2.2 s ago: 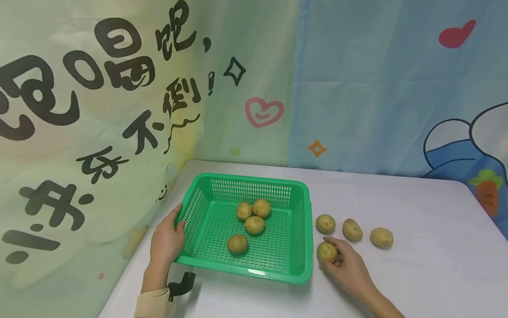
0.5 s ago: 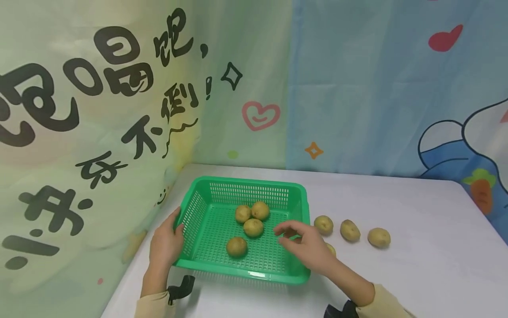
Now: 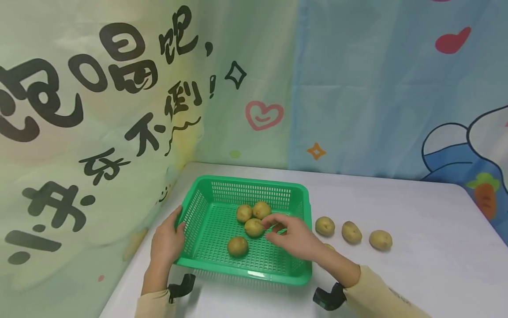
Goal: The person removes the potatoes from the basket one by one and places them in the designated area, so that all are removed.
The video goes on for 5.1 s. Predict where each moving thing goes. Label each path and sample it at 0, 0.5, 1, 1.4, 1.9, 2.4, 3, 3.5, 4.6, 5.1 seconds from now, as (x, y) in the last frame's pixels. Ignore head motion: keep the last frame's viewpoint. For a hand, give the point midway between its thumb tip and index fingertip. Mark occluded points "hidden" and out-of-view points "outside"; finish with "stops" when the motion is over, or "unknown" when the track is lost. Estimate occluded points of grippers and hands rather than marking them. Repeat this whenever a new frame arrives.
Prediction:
round brownish potato: (237, 246) (237, 246) (237, 246) (237, 246) (237, 246) (237, 246) (239, 258) (244, 260) (253, 259) (252, 251)
right hand: (269, 228) (259, 211) (257, 204) (253, 210) (251, 223) (242, 240) (245, 257) (248, 263) (260, 262) (257, 254)

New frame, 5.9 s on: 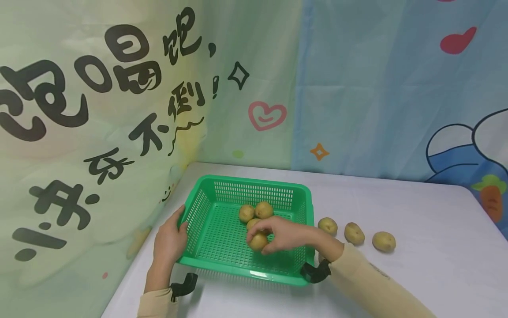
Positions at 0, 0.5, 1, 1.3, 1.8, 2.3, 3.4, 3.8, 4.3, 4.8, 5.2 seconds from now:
round brownish potato: (258, 241) (276, 243) (289, 243) (303, 247) (324, 256) (338, 270) (359, 267) (356, 264) stops
right hand: (261, 246) (278, 246) (293, 245) (309, 250) (329, 258) (341, 269) (357, 265) (353, 261) (355, 257) stops

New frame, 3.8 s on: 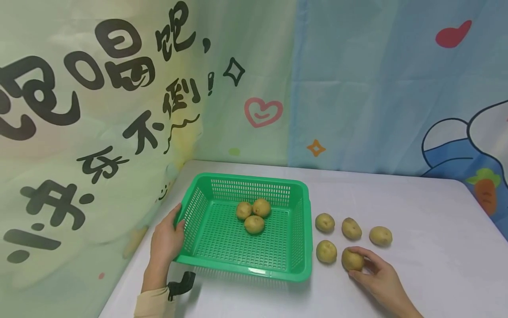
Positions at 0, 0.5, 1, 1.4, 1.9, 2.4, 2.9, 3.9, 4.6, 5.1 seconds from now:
right hand: (350, 256) (352, 253) (354, 252) (354, 251) (353, 252) (366, 244) (356, 232) (294, 201) (281, 190) (274, 194)

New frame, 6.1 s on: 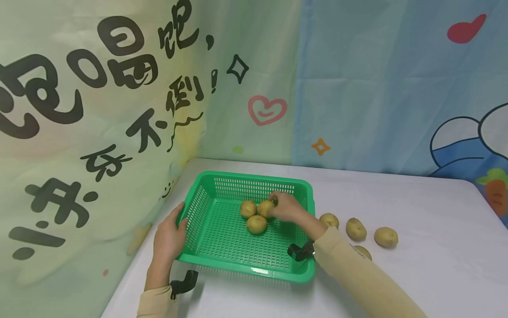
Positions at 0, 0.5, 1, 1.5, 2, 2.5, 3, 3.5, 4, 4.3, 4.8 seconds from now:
large oval yellow potato: (266, 209) (268, 213) (269, 218) (271, 212) (271, 207) (272, 203) (284, 212) (304, 221) (328, 239) (341, 262) (372, 291)
right hand: (275, 204) (275, 209) (272, 216) (273, 209) (273, 208) (273, 202) (284, 209) (303, 217) (326, 234) (338, 255) (367, 282)

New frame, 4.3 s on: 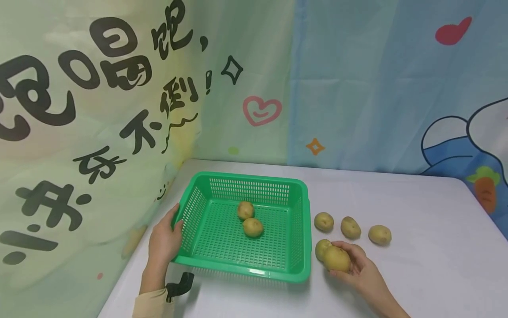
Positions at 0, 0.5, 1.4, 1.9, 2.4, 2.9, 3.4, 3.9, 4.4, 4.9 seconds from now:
large oval yellow potato: (337, 260) (368, 288) (385, 264) (382, 263) stops
right hand: (333, 253) (362, 279) (383, 254) (379, 253) (376, 253) (378, 253) (385, 251) (395, 250) (388, 246) (389, 238)

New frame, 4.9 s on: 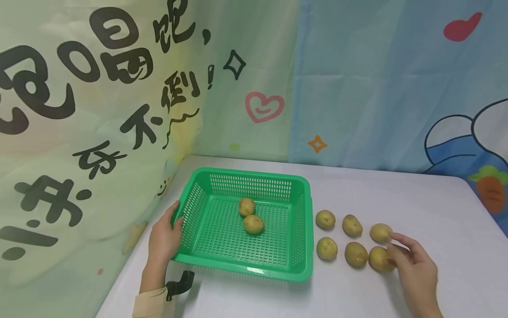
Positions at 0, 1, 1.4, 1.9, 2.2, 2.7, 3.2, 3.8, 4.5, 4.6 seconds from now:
right hand: (391, 236) (319, 224) (299, 230) (291, 224) (282, 225) (269, 212) (264, 191) (256, 206) (256, 220) (257, 224)

